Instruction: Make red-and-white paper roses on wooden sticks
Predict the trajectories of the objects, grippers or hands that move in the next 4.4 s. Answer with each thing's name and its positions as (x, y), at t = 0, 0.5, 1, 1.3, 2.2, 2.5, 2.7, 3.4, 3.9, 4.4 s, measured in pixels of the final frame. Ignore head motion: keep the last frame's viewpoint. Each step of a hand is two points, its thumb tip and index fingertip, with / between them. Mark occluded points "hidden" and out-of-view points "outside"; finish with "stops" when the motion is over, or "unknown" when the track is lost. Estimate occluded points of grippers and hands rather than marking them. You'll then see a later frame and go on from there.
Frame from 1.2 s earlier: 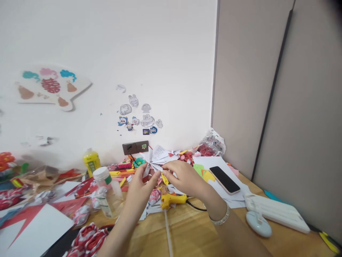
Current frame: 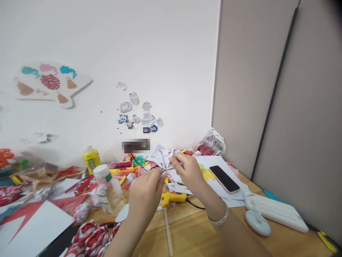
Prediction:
folded white origami paper with red tips: (165, 168) (165, 173) (154, 170) (156, 171) (160, 175) (158, 173) (165, 180) (164, 187) (166, 183) (166, 185)
left hand: (164, 175)/(164, 175) (159, 172)/(157, 165) (156, 167)/(154, 172) (156, 169)/(151, 157) (152, 176)/(157, 184) (156, 176)/(160, 176) (159, 179)/(163, 181) (159, 184)/(150, 196) (156, 185)/(158, 187) (163, 191)/(161, 186)
right hand: (170, 157)/(175, 170) (166, 164)/(170, 172) (157, 176)/(157, 163) (158, 176)/(159, 174) (166, 172)/(167, 181) (163, 172)/(163, 178) (165, 174)/(168, 181) (162, 180)/(171, 184) (167, 173)/(178, 179) (168, 171)/(177, 183)

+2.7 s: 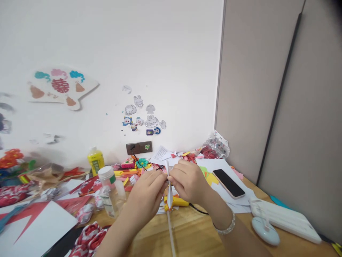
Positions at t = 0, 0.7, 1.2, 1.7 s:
folded white origami paper with red tips: (169, 183) (169, 190) (170, 185) (170, 187)
left hand: (163, 181)/(167, 184) (163, 186)/(154, 199) (161, 187)/(162, 189) (167, 193)/(165, 188)
right hand: (169, 177)/(172, 184) (167, 182)/(175, 187) (172, 175)/(183, 182) (173, 173)/(182, 186)

